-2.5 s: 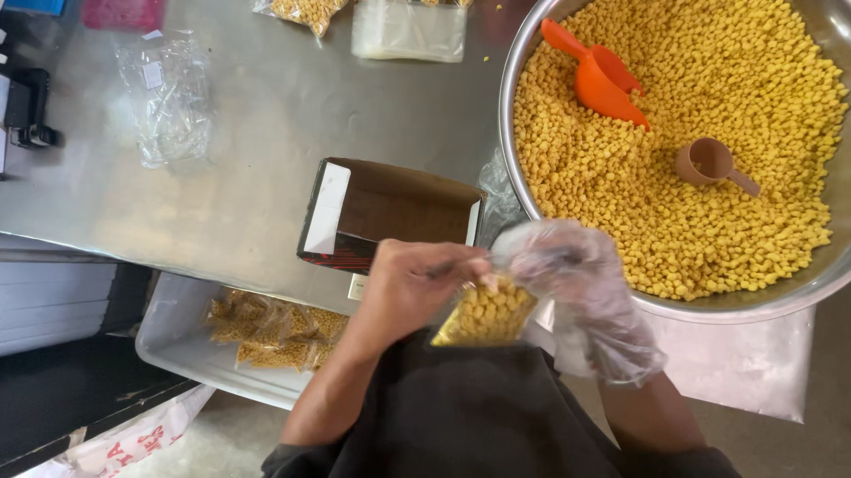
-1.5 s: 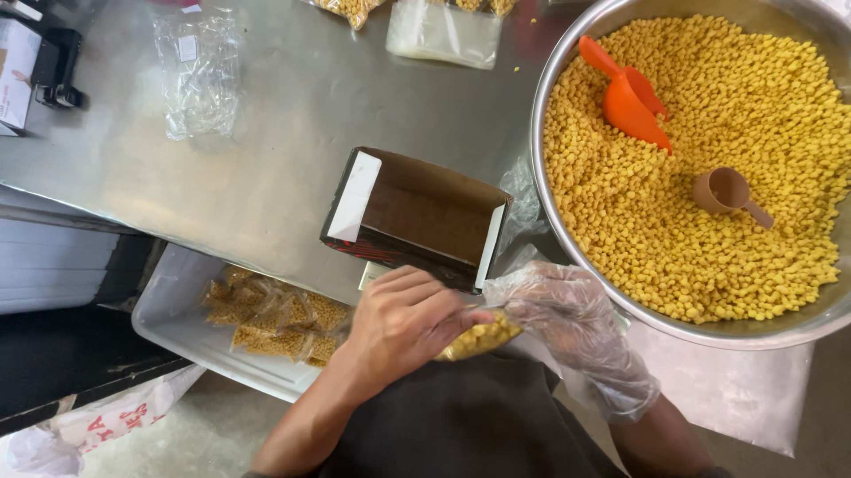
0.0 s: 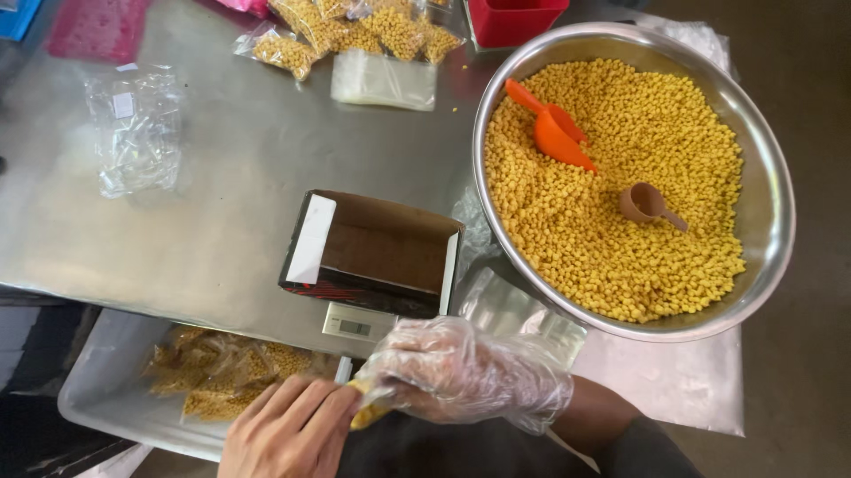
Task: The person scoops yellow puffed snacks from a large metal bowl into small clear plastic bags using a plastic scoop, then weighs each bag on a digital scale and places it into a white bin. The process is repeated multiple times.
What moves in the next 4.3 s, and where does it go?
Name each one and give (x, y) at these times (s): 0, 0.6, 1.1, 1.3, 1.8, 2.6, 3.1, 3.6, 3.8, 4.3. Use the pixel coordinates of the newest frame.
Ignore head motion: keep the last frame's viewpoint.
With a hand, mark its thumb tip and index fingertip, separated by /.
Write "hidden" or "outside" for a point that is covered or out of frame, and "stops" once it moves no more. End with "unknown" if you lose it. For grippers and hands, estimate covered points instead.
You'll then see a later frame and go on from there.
clear zip bag of yellow snacks: (368, 402) (171, 420) hidden hidden hidden hidden hidden hidden hidden hidden
clear zip bag of yellow snacks: hidden hidden hidden hidden hidden (538, 337) (533, 342) (576, 374) (567, 384) (540, 377)
left hand: (348, 412)/(349, 391) (157, 426)/(150, 446) (469, 368)/(458, 366) (573, 367)/(545, 328) (590, 351)/(581, 340) (569, 350)/(566, 333) (587, 340)/(565, 349) (607, 404)/(592, 400) (582, 404)/(567, 410) (599, 408)/(596, 412)
right hand: (378, 394)/(372, 377) (375, 333)/(370, 326) (524, 393)/(531, 392) (573, 396)/(574, 393) (633, 394)/(631, 397) (624, 382)/(620, 383) (620, 376)/(614, 378) (592, 397)/(577, 398) (601, 405)/(601, 417) (582, 389)/(572, 387)

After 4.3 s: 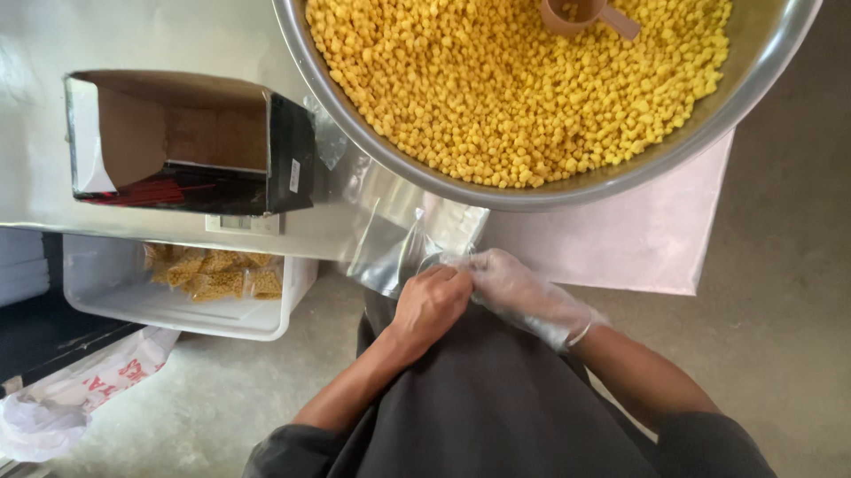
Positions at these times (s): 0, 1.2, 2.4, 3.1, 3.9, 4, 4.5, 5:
clear zip bag of yellow snacks: (396, 258) (457, 295) (385, 228) (374, 182) outside outside outside outside
small brown measuring scoop: (572, 9) (572, 9) (544, 5) (510, 31) outside outside outside outside
left hand: (465, 286)/(457, 291) (444, 312)/(460, 254) (408, 247)/(372, 193) (408, 218)/(353, 122) (554, 4)/outside outside outside outside
right hand: (451, 266)/(448, 263) (424, 307)/(402, 294) outside/(550, 13) outside outside outside outside outside

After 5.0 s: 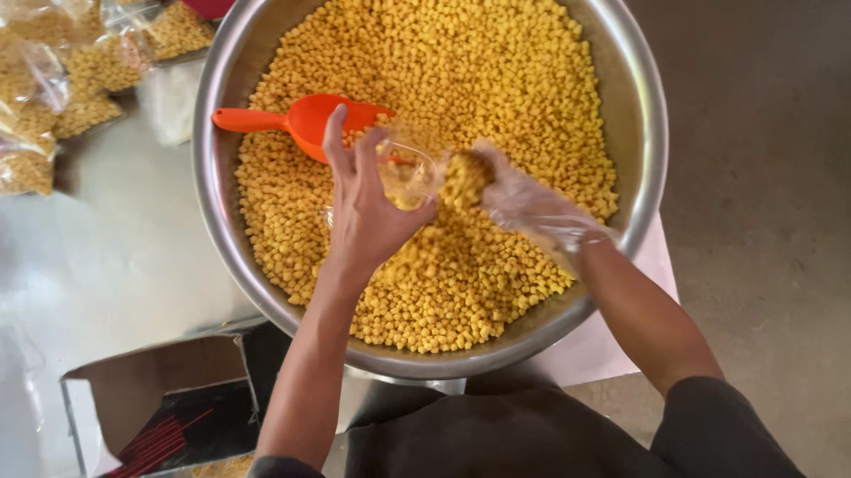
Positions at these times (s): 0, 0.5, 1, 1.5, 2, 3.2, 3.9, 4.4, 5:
clear zip bag of yellow snacks: (396, 175) (438, 169) (421, 165) (423, 209) (438, 183) (461, 290) (458, 266) (455, 301) (473, 310)
small brown measuring scoop: (467, 178) (465, 103) (525, 99) (490, 165) (467, 120) (509, 148) stops
left hand: (431, 195)/(387, 127) (469, 185)/(406, 123) (450, 183)/(390, 122) (455, 233)/(391, 159) (471, 206)/(411, 141) (456, 252)/(460, 257) (487, 296)/(462, 230) (454, 295)/(446, 238) (480, 320)/(467, 256)
right hand: (478, 197)/(455, 141) (504, 147)/(509, 58) (535, 127)/(533, 74) (489, 199)/(505, 126) (499, 190)/(494, 136) (495, 225)/(487, 195) (496, 300)/(482, 266) (492, 315)/(484, 294) (506, 271)/(496, 258)

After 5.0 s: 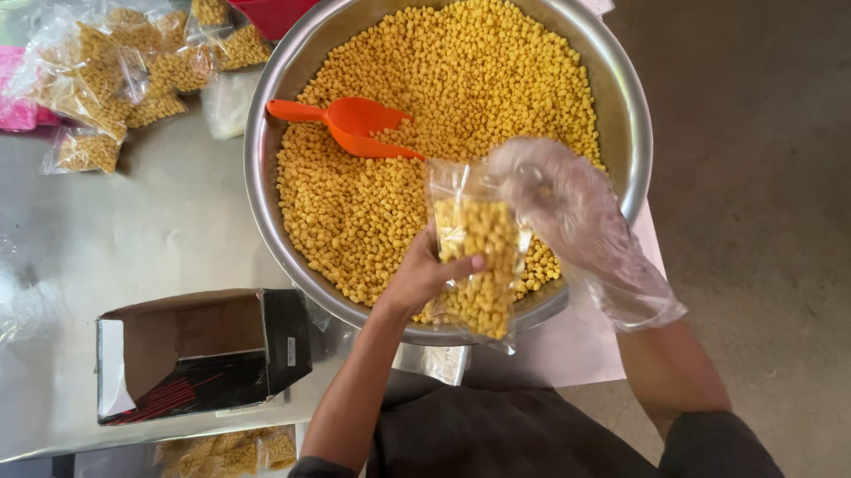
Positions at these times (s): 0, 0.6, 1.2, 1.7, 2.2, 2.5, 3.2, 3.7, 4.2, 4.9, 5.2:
clear zip bag of yellow snacks: (476, 252) (469, 255) (468, 224) (263, 250) (141, 355) (181, 335) (184, 329) (184, 329) (184, 329) (132, 339) (188, 339)
left hand: (482, 262)/(474, 220) (477, 253)/(465, 237) (429, 290)/(376, 222) (331, 453)/(319, 427) outside outside outside outside outside (163, 434)/(17, 413) (254, 363)/(149, 311)
right hand: (503, 194)/(496, 185) (525, 191)/(530, 156) (513, 219)/(510, 213) (305, 250)/(288, 242) (141, 352)/(134, 351) (179, 332)/(176, 327) (164, 310)/(156, 295) (173, 299)/(159, 285) (180, 300)/(169, 285) (126, 375)/(129, 367) (136, 416)/(135, 390)

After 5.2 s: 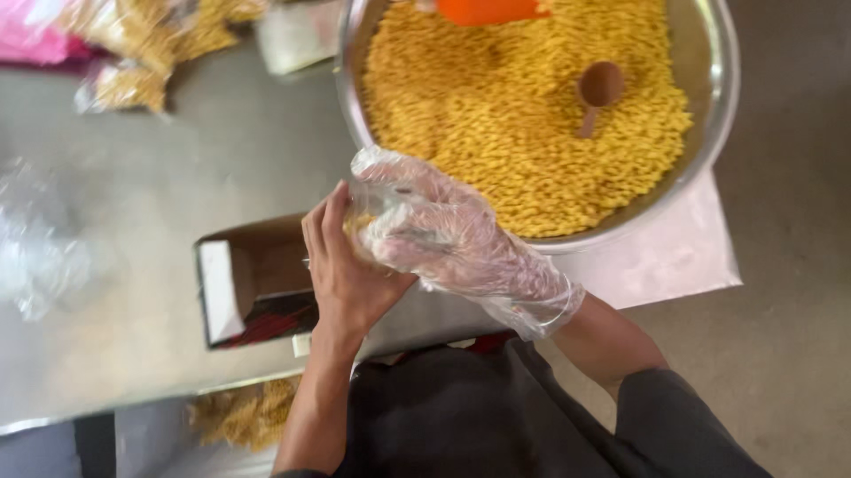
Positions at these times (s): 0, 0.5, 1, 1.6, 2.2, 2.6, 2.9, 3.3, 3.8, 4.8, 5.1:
clear zip bag of yellow snacks: (370, 220) (496, 226) (497, 208) (578, 100) (578, 96) (578, 112) (589, 200) (537, 196) (552, 206) (638, 195) (666, 229)
small brown measuring scoop: (601, 84) (589, 84) (547, 90) (593, 54) (599, 35) (596, 78) stops
left hand: (417, 255)/(338, 187) (550, 226)/(481, 170) (552, 206)/(488, 150) (605, 118)/(578, 46) (610, 112)/(572, 49) (621, 151)/(558, 71) (566, 161)/(561, 153) (544, 177)/(537, 162) (567, 183)/(546, 159) (647, 175)/(645, 155) (651, 171)/(660, 154)
right hand: (397, 258)/(388, 235) (601, 73)/(604, 89) (597, 37)/(571, 54) (688, 47)/outside (676, 40)/outside (614, 132)/(611, 118) (613, 161)/(613, 147) (579, 181)/(586, 144) (581, 188)/(581, 173) (685, 166)/(691, 155) (714, 159)/(718, 150)

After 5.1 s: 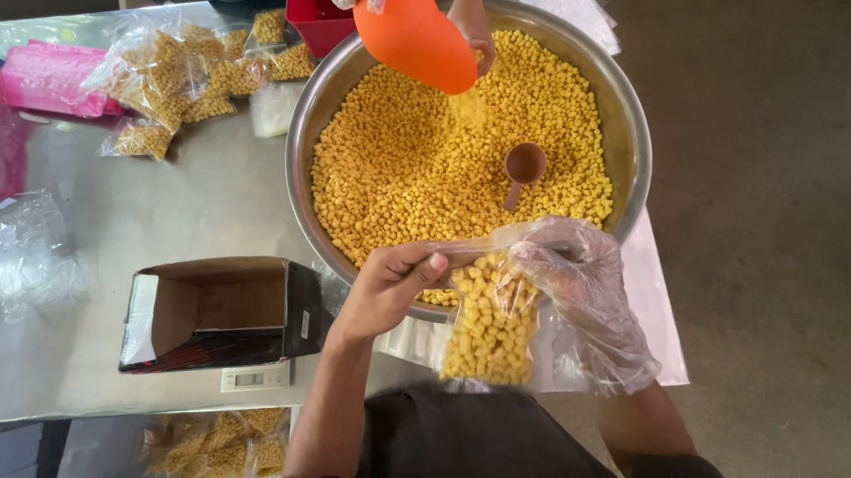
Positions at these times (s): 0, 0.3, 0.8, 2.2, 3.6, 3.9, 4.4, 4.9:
clear zip bag of yellow snacks: (489, 316) (496, 285) (491, 280) (461, 287) (424, 241) (436, 229) (470, 286) (459, 282)
left hand: (451, 261)/(471, 245) (488, 274)/(485, 259) (486, 275)/(484, 259) (467, 272)/(463, 262) (391, 229)/(387, 211) (446, 246)/(437, 214) (480, 319)/(485, 273) (448, 269)/(450, 250)
right hand: (516, 255)/(519, 248) (519, 267)/(523, 257) (510, 275)/(513, 256) (484, 278)/(491, 258) (478, 321)/(479, 327) (486, 317)/(486, 339) (528, 273)/(523, 255) (500, 264)/(508, 246)

